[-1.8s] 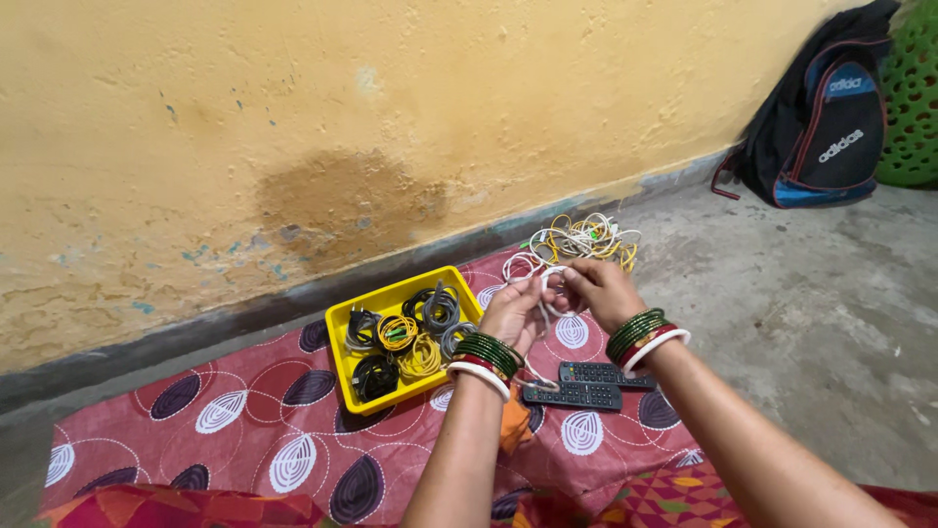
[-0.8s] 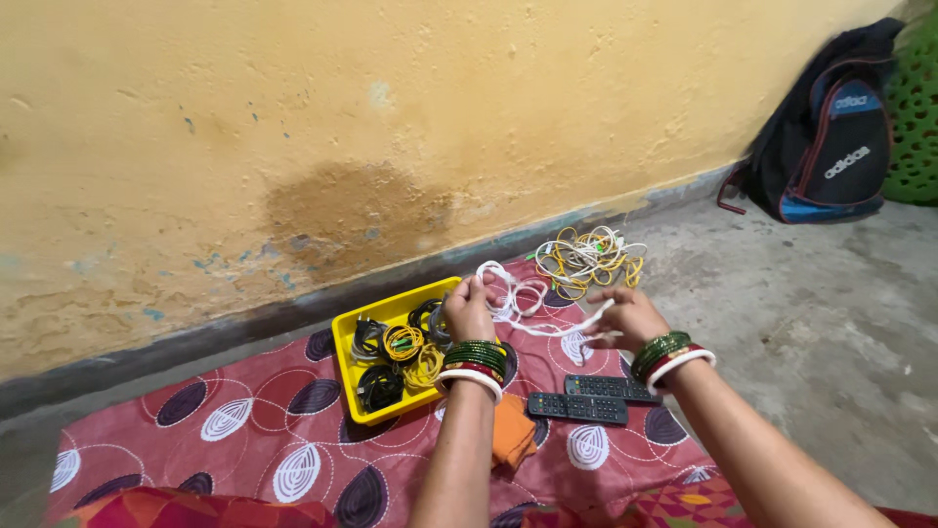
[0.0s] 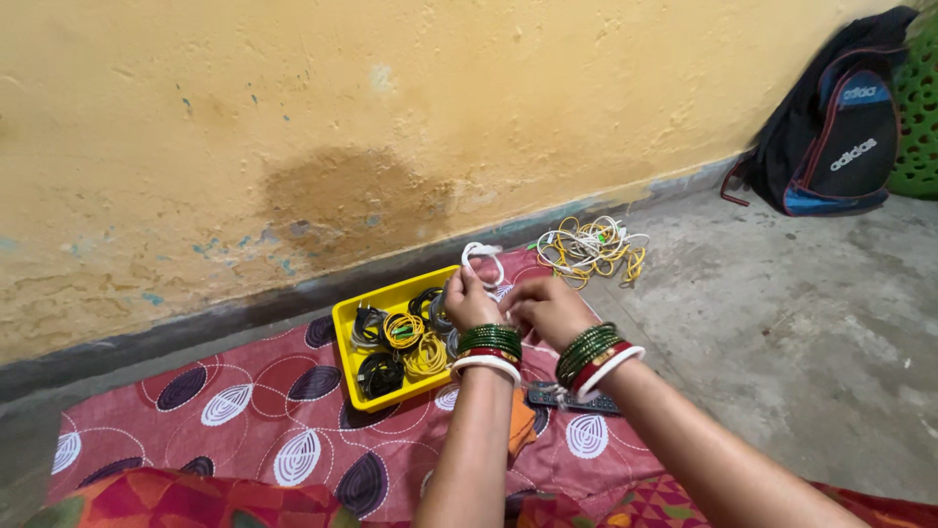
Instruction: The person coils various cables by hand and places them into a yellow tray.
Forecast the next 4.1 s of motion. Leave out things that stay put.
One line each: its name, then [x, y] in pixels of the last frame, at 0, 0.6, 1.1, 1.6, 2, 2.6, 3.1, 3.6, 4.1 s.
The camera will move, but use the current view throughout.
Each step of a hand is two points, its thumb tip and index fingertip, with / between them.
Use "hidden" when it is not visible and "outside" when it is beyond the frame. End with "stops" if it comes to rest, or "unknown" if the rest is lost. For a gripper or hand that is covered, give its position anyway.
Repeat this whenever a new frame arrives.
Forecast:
white cable: [482, 265] [521, 273] [551, 287] [540, 267] [548, 269] [545, 264] [511, 251] [515, 283] [518, 311]
left hand: [465, 268]/[479, 263] [488, 267]/[504, 268] [522, 277]/[538, 282] [521, 252]/[525, 265] [537, 249]/[527, 250] [526, 251]/[545, 257] [485, 243]/[502, 249] [489, 268]/[504, 276] [500, 290]/[513, 303]
right hand: [517, 310]/[504, 311] [565, 266]/[555, 271] [583, 261]/[591, 242] [544, 257]/[538, 255] [554, 248]/[550, 248] [547, 246]/[537, 246] [511, 323]/[503, 318] [553, 274]/[553, 269] [530, 287]/[528, 271]

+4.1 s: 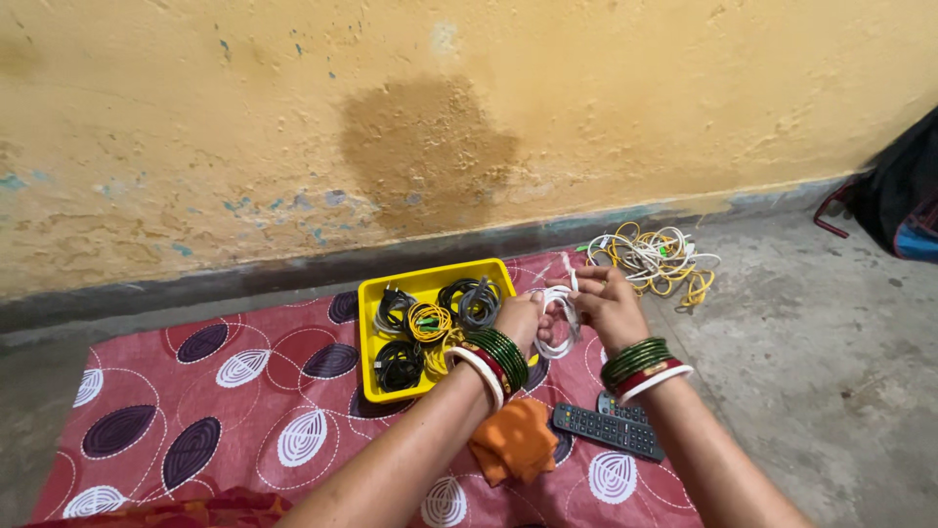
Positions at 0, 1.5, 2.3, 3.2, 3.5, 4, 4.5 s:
white cable: [557, 318] [608, 288] [562, 263] [590, 311] [589, 320] [613, 316] [609, 307]
left hand: [540, 290]/[552, 307] [586, 256]/[612, 269] [534, 239]/[555, 256] [565, 283]/[580, 304] [574, 287]/[586, 313] [594, 289]/[586, 295] [592, 278]/[615, 297]
right hand: [576, 294]/[577, 274] [627, 266]/[622, 249] [598, 333]/[599, 341] [613, 291]/[606, 278] [613, 281]/[602, 287] [616, 283]/[621, 276] [625, 268]/[631, 263]

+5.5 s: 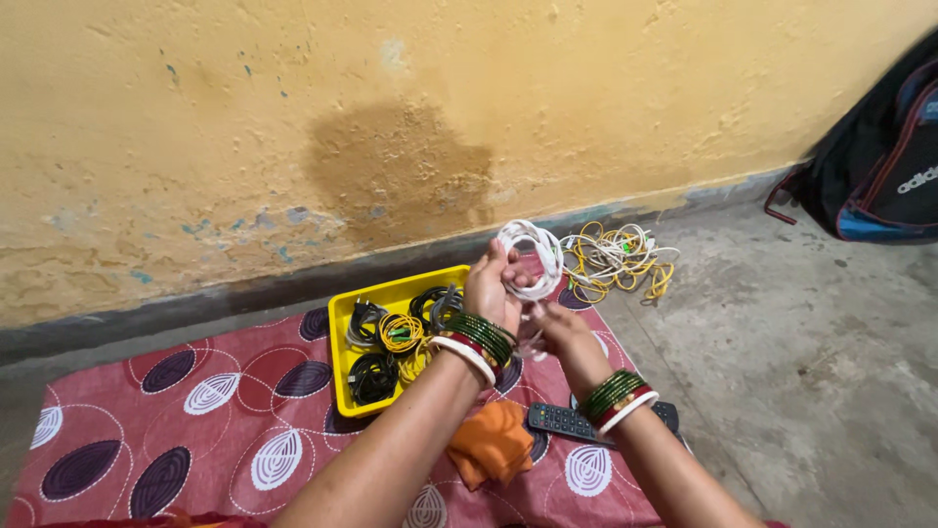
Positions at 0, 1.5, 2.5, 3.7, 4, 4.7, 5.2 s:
white cable: [529, 261] [531, 291] [544, 347] [561, 346] [564, 329] [572, 327] [560, 333]
left hand: [492, 241]/[511, 255] [495, 272]/[510, 284] [544, 313]/[543, 339] [552, 316]/[535, 325] [567, 324]/[560, 325] [576, 309]/[587, 316] [545, 298]/[560, 322]
right hand: [538, 313]/[527, 312] [591, 287]/[579, 285] [557, 313]/[543, 314] [560, 314]/[564, 315] [577, 304]/[576, 300] [586, 295]/[583, 292] [571, 301]/[567, 308]

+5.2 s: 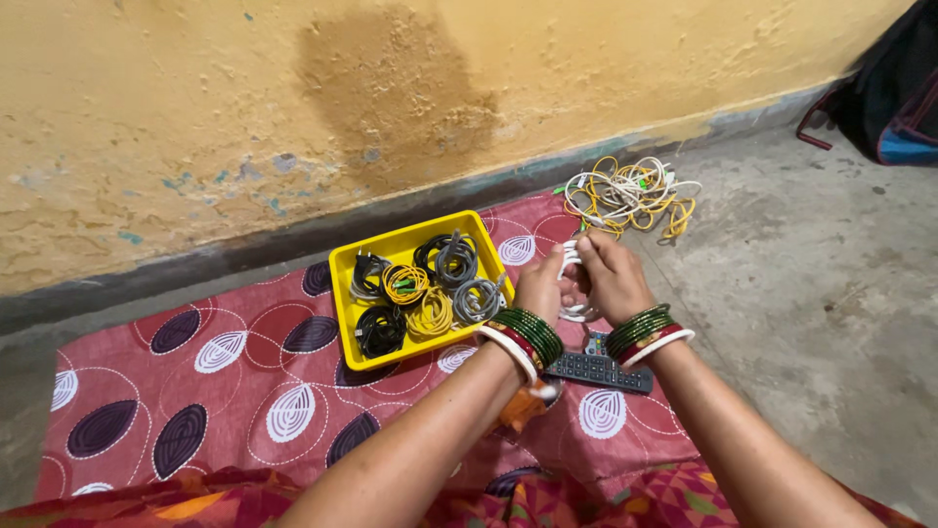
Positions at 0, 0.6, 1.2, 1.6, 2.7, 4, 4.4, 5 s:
white cable: [573, 280] [535, 251] [565, 294] [563, 296] [577, 281] [586, 275] [575, 279] [569, 278]
left hand: [557, 243]/[573, 268] [499, 229]/[521, 244] [534, 269]/[548, 291] [549, 264]/[564, 271] [542, 244]/[561, 264] [581, 270]/[570, 262] [578, 284]/[570, 261] [565, 281]/[571, 274]
right hand: [585, 245]/[581, 254] [575, 302]/[571, 309] [603, 274]/[608, 241] [573, 269]/[566, 256] [577, 251]/[585, 257] [595, 249]/[602, 251] [588, 245]/[591, 252] [579, 249]/[579, 263]

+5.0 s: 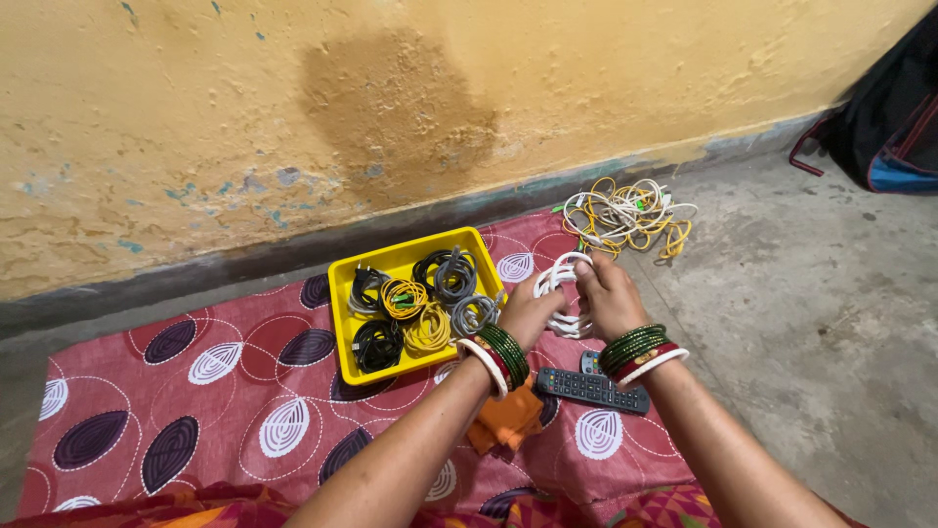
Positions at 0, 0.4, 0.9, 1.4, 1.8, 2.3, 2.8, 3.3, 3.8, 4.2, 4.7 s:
white cable: [567, 293] [571, 289] [572, 288] [567, 299] [565, 301] [565, 291] [582, 309] [578, 304] [525, 293] [481, 289] [469, 277]
left hand: [563, 296]/[569, 289] [550, 257]/[572, 277] [548, 256]/[570, 273] [548, 265]/[559, 286] [550, 272]/[562, 286] [541, 258]/[553, 278] [564, 269]/[575, 291] [556, 269]/[568, 283] [512, 262]/[520, 276] [458, 227]/[474, 257] [437, 213]/[451, 245]
right hand: [578, 265]/[577, 278] [584, 256]/[578, 266] [586, 255]/[581, 266] [590, 252]/[572, 279] [581, 266]/[573, 278] [600, 258]/[559, 282] [592, 330]/[565, 304] [573, 318]/[559, 314] [529, 257]/[526, 282] [493, 244]/[491, 277] [457, 251]/[455, 267]

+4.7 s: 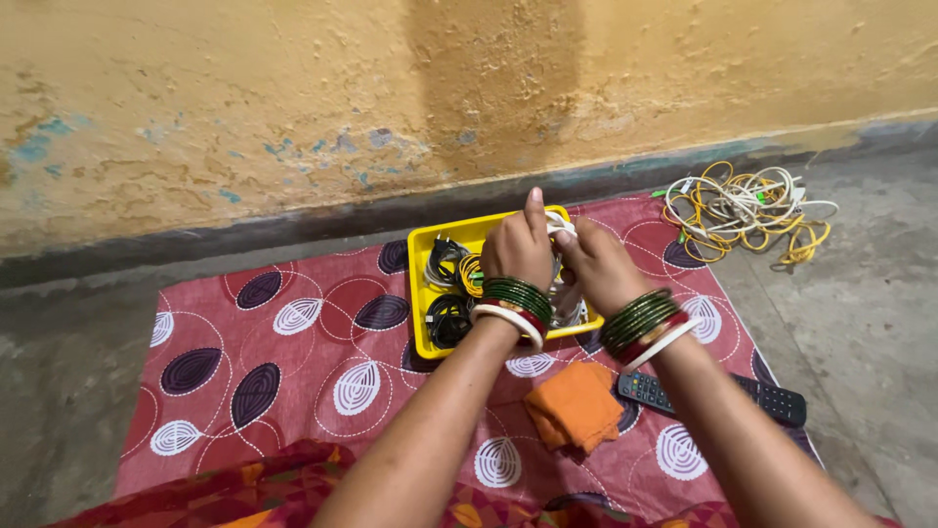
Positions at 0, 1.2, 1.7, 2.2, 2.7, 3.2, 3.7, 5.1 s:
white cable: [561, 268] [519, 235] [544, 232] [541, 235] [538, 275] [539, 282] [513, 311] [499, 309]
left hand: [537, 195]/[544, 232] [493, 201]/[515, 231] [523, 190]/[535, 212] [518, 182]/[526, 202] [519, 255]/[524, 265] [460, 243]/[465, 246] [477, 259]/[475, 249] [487, 295]/[486, 267]
right hand: [552, 239]/[546, 255] [522, 240]/[536, 246] [550, 208]/[551, 213] [554, 218]/[545, 209] [551, 258]/[547, 248] [551, 263]/[550, 253] [526, 292]/[516, 280] [509, 303]/[506, 285]

